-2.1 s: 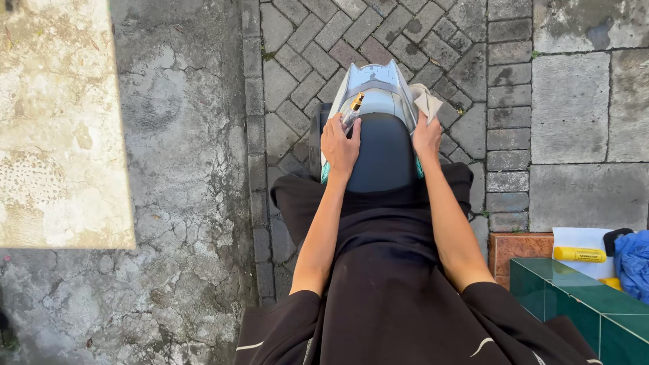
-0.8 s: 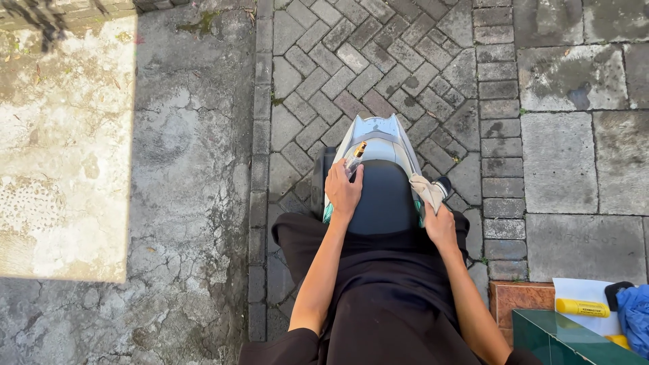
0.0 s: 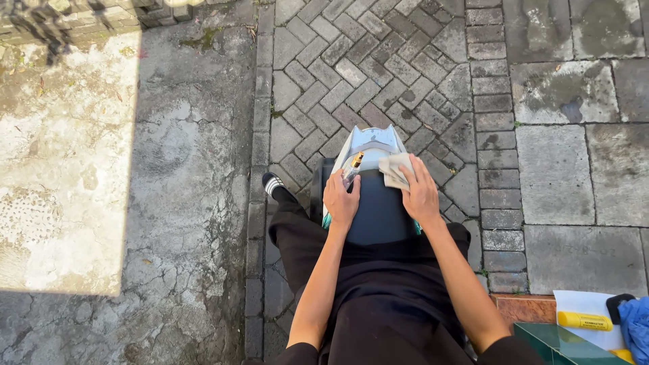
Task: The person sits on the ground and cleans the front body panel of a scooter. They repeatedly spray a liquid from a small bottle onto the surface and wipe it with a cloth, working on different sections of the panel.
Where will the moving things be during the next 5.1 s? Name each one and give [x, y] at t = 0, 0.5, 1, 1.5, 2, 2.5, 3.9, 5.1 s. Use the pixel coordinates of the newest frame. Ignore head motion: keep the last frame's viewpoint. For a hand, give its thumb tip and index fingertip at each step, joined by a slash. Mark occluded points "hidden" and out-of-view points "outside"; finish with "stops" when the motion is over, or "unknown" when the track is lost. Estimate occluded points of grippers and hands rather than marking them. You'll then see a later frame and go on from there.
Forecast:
beige cleaning cloth: [398, 170] [454, 188] [388, 135] [425, 200] [423, 175] [366, 191] [353, 124] [338, 150]
clear spray bottle with gold nozzle: [352, 170] [354, 169] [352, 171] [353, 169] [348, 169] [385, 175] [391, 186] [389, 183]
left hand: [358, 176]/[342, 169] [359, 175]/[345, 168] [357, 174]/[343, 168] [357, 175]/[345, 168] [370, 178]/[355, 170] [362, 179]/[373, 172] [353, 138]/[343, 126] [338, 158]/[334, 159]
right hand: [406, 186]/[402, 164] [456, 191]/[454, 186] [393, 155]/[390, 127] [427, 209]/[427, 193] [432, 171]/[465, 145] [375, 180]/[372, 172] [409, 169]/[374, 172] [405, 167]/[380, 173]

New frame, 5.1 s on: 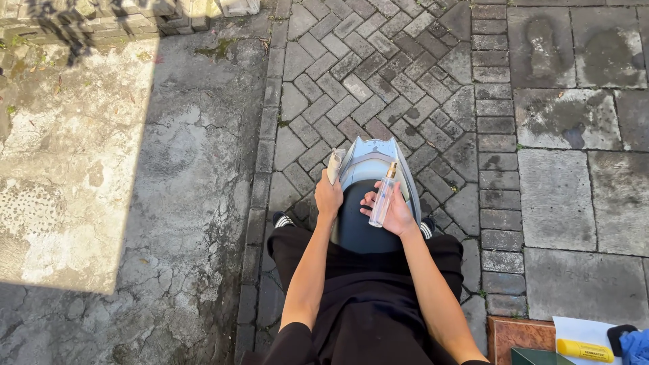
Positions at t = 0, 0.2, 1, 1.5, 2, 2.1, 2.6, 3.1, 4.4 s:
beige cleaning cloth: [336, 165] [328, 164] [340, 159] [312, 160] [349, 150] [322, 161] [328, 178] [328, 191] [342, 155]
left hand: [336, 173]/[332, 175] [327, 170]/[328, 168] [340, 167]/[335, 170] [308, 159]/[303, 158] [349, 164]/[344, 154] [322, 163]/[327, 160] [329, 188]/[324, 178] [332, 200]/[331, 195] [347, 168]/[351, 168]

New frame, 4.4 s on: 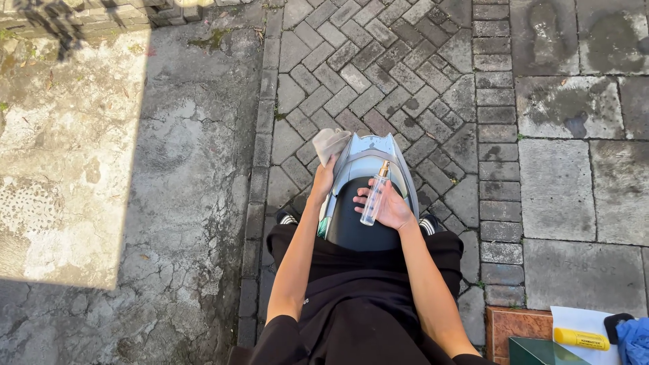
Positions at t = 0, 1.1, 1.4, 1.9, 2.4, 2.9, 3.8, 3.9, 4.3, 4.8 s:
beige cleaning cloth: [330, 144] [340, 146] [353, 142] [359, 137] [338, 139] [340, 139] [318, 185] [312, 167] [356, 154] [354, 164]
left hand: [334, 157]/[339, 157] [346, 153]/[329, 134] [347, 156]/[341, 137] [353, 151]/[342, 131] [342, 152]/[335, 138] [341, 152]/[332, 135] [313, 196]/[306, 178] [314, 176]/[305, 158] [356, 171]/[366, 143] [348, 179]/[356, 153]

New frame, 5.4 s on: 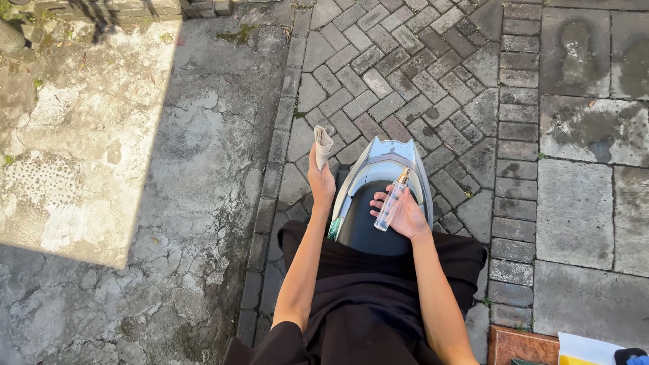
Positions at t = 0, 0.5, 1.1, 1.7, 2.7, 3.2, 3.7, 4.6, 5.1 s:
beige cleaning cloth: [322, 145] [370, 153] [371, 132] [359, 160] [380, 149] [377, 149] [375, 152] [373, 151] [348, 157]
clear spray bottle with gold nozzle: [391, 202] [393, 201] [390, 205] [390, 203] [393, 204] [433, 160] [430, 149] [446, 164] [443, 177]
left hand: [325, 160]/[317, 142] [361, 170]/[362, 146] [365, 149]/[364, 127] [349, 177]/[352, 154] [365, 166]/[370, 141] [364, 166]/[366, 142] [361, 168]/[364, 144] [363, 165]/[363, 146] [351, 169]/[347, 156]
right hand: [408, 187]/[387, 187] [409, 186]/[388, 187] [408, 190]/[387, 190] [406, 190]/[386, 191] [407, 189]/[391, 183] [461, 139]/[444, 117] [441, 130]/[434, 111] [448, 149]/[467, 114] [431, 170]/[452, 143]

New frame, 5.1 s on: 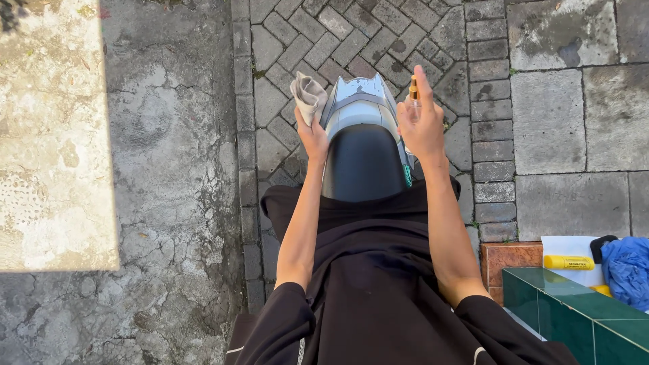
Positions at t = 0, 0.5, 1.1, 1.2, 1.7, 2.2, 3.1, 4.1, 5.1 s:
beige cleaning cloth: [308, 98] [284, 151] [283, 161] [278, 163] [272, 168] [286, 144] [328, 153] [339, 117] [335, 161]
clear spray bottle with gold nozzle: [413, 109] [414, 131] [373, 118] [364, 127] [384, 136] [415, 161] [370, 170] [369, 172] [355, 182]
left hand: [314, 111]/[307, 98] [283, 152]/[279, 144] [278, 159]/[274, 153] [269, 162]/[268, 155] [266, 165]/[265, 160] [290, 145]/[284, 137] [320, 166]/[329, 142] [328, 131]/[338, 101] [323, 154]/[313, 129]
right hand: [400, 104]/[419, 67] [409, 130]/[415, 106] [369, 118]/[371, 93] [360, 129]/[360, 102] [376, 135]/[383, 111] [409, 148]/[429, 122] [360, 158]/[369, 130] [357, 162]/[366, 132] [355, 193]/[348, 168]

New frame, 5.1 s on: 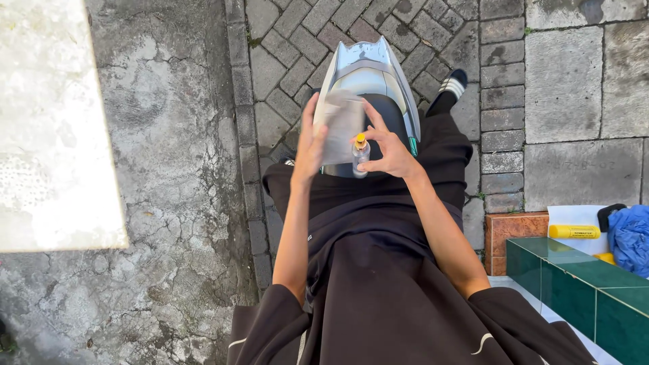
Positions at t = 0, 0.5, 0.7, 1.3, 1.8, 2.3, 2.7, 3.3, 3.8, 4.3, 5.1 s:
beige cleaning cloth: [339, 128] [371, 101] [375, 102] [386, 38] [375, 67] [411, 124] [385, 41] [389, 94] [433, 121] [379, 53] [428, 130]
clear spray bottle with gold nozzle: [360, 156] [362, 128] [365, 125] [337, 121] [342, 124] [347, 120] [353, 120] [340, 125] [345, 125] [346, 120] [351, 132]
left hand: [325, 127]/[314, 94] [389, 149]/[354, 118] [372, 142]/[346, 114] [361, 123]/[349, 121] [363, 125]/[352, 123] [356, 122]/[347, 105] [362, 126]/[348, 104] [356, 121]/[349, 107] [360, 120]/[356, 111] [334, 107]/[349, 101] [355, 136]/[352, 126]
right hand: [360, 169]/[353, 142] [357, 136]/[363, 115] [362, 126]/[365, 107] [377, 41]/[397, 19] [385, 83]/[356, 69] [421, 134]/[413, 115] [391, 57]/[375, 30] [395, 111]/[380, 97] [436, 120]/[437, 109] [394, 72]/[383, 44] [435, 133]/[433, 113]

